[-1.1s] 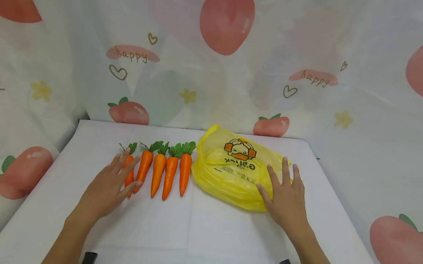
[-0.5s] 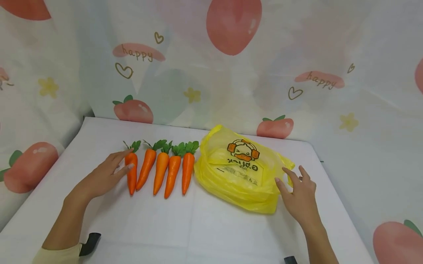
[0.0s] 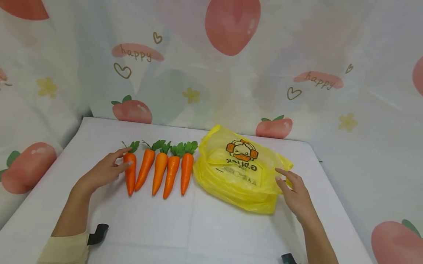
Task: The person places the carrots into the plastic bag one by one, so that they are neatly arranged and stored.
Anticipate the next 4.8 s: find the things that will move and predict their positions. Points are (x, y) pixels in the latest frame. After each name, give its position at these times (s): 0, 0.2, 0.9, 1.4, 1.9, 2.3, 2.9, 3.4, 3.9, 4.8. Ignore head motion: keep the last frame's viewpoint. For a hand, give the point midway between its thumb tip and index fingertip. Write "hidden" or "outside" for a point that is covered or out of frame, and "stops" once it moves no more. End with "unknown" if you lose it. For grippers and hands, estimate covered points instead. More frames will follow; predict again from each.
orange carrot with green leaves: (130, 170) (130, 170) (131, 170) (131, 169) (131, 162) (140, 155) (159, 148) (180, 149) (206, 154) (230, 163)
left hand: (140, 157) (141, 158) (144, 165) (144, 163) (143, 154) (152, 148) (172, 144) (194, 147) (219, 151) (244, 159)

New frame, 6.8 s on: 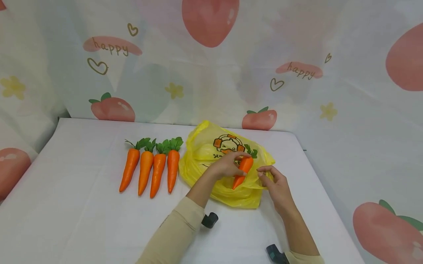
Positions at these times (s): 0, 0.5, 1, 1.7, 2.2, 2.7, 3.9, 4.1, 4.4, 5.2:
left hand: (256, 166) (256, 168) (257, 169) (255, 166) (251, 160) (239, 156) (203, 155) (195, 155) (180, 157) (143, 153)

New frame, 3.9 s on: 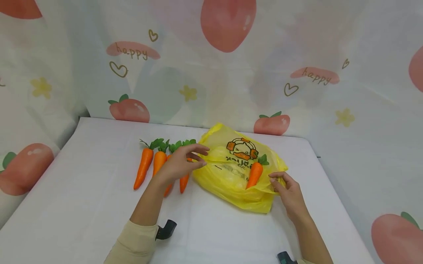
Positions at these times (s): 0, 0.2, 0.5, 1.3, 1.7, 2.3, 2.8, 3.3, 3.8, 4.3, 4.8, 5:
orange carrot with green leaves: (144, 166) (144, 166) (144, 166) (144, 166) (144, 166) (145, 167) (145, 166) (144, 163) (148, 158) (153, 157) (169, 153) (177, 151)
left hand: (215, 157) (207, 156) (193, 158) (157, 153) (156, 156) (160, 162) (160, 162) (158, 159) (162, 155) (167, 154) (183, 151) (190, 149)

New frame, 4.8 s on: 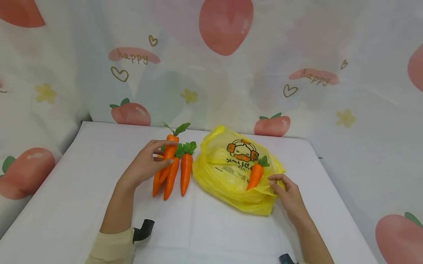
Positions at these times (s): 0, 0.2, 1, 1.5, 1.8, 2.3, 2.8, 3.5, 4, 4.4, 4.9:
orange carrot with green leaves: (169, 155) (176, 152) (202, 153) (221, 157) (228, 160) (236, 163) (240, 167) (243, 174) (245, 175) stops
left hand: (183, 153) (190, 151) (216, 153) (234, 157) (242, 161) (250, 163) (254, 164) (256, 167) (257, 171) (258, 172) (258, 175)

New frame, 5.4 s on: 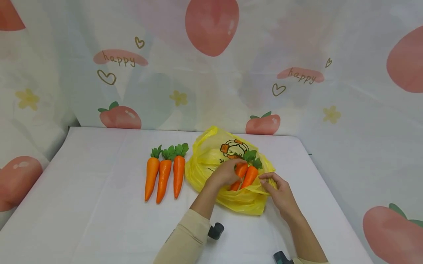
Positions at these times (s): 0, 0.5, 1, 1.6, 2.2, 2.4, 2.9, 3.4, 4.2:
left hand: (250, 171) (245, 167) (244, 163) (234, 161) (211, 161) (204, 161) (188, 163) (174, 160) (159, 161)

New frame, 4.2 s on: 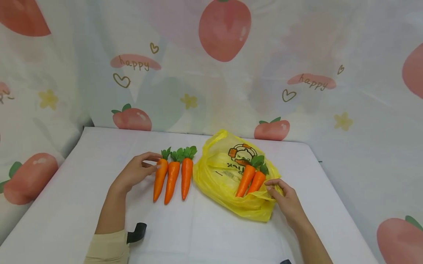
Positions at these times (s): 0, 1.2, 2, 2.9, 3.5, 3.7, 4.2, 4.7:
light orange carrot with green leaves: (160, 177) (160, 177) (161, 176) (160, 174) (158, 172) (158, 171) (161, 166) (171, 165)
left hand: (168, 162) (169, 166) (173, 169) (172, 167) (170, 163) (170, 162) (173, 158) (181, 159)

